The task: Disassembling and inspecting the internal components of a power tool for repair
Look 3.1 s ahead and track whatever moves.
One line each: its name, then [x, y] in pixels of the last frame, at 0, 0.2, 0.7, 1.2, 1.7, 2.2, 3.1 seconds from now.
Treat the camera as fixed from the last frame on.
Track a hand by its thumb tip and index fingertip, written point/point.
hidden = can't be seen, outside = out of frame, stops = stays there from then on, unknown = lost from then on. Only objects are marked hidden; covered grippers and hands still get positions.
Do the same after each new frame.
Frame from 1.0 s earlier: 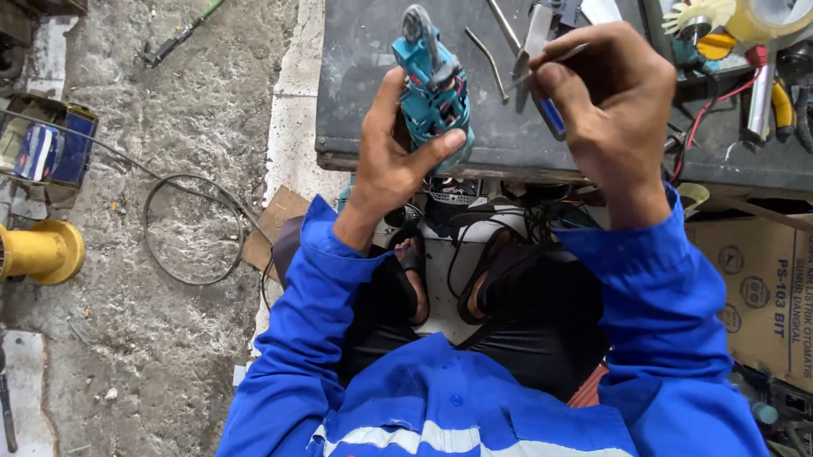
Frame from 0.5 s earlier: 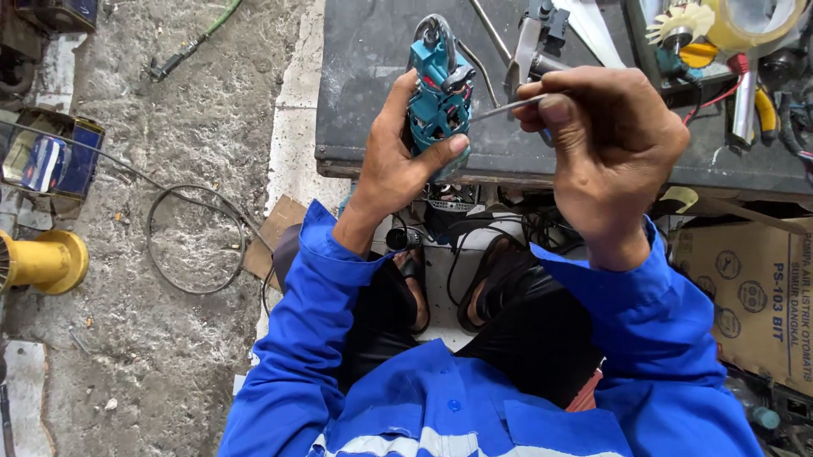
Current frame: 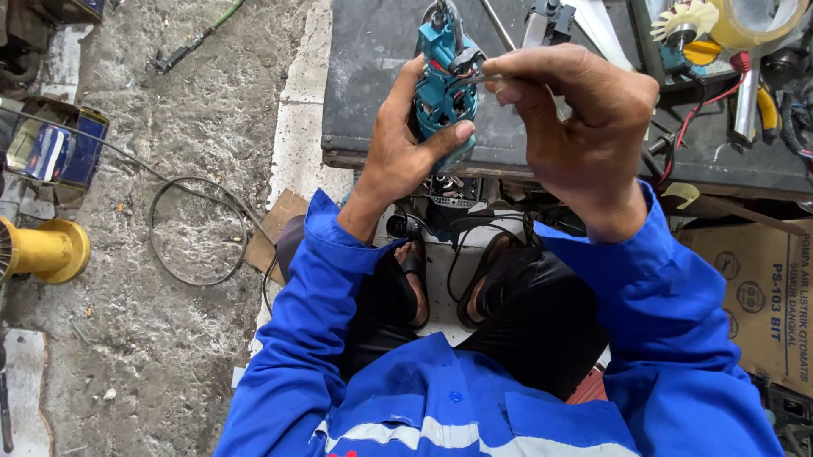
teal power tool body: [445, 89] [444, 90] [440, 87] [443, 79] [444, 81] [445, 86] [461, 100]
thin metal pin punch: [480, 79] [469, 76] [471, 72] [474, 67] [476, 75] [457, 106] [459, 115]
steel hammer with dark handle: [536, 36] [536, 36] hidden hidden hidden hidden [566, 71]
left hand: [471, 123]/[445, 58] [474, 122]/[448, 56] [471, 117]/[445, 55] [475, 114]/[446, 50] [475, 116]/[436, 44] [470, 117]/[433, 42] [476, 121]/[466, 65]
right hand: [508, 64]/[497, 66] [477, 59]/[483, 70] [444, 56]/[467, 74] [465, 57]/[468, 70] [456, 69]/[471, 79] [460, 94]/[462, 100] [606, 65]/[630, 83]

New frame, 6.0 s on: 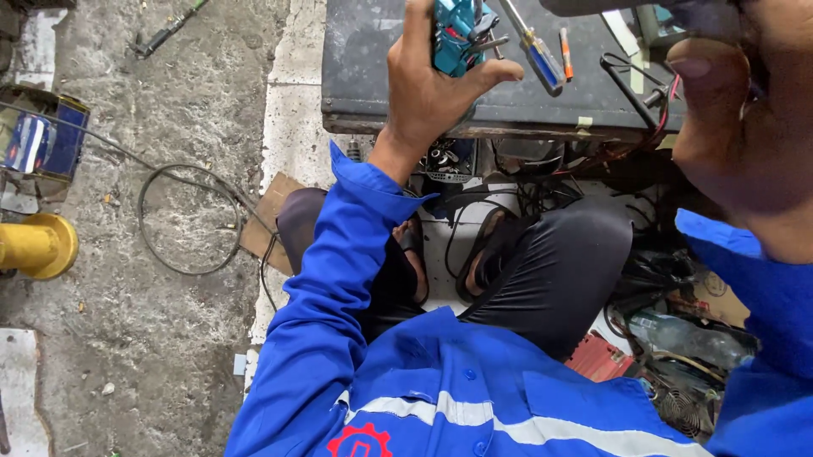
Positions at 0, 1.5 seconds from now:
teal power tool body: [457, 38] [461, 10]
steel hammer with dark handle: [635, 6] [479, 78]
left hand: [522, 75]/[454, 6] [518, 7]/outside
right hand: [699, 35]/[688, 51] [510, 69]/[489, 65]

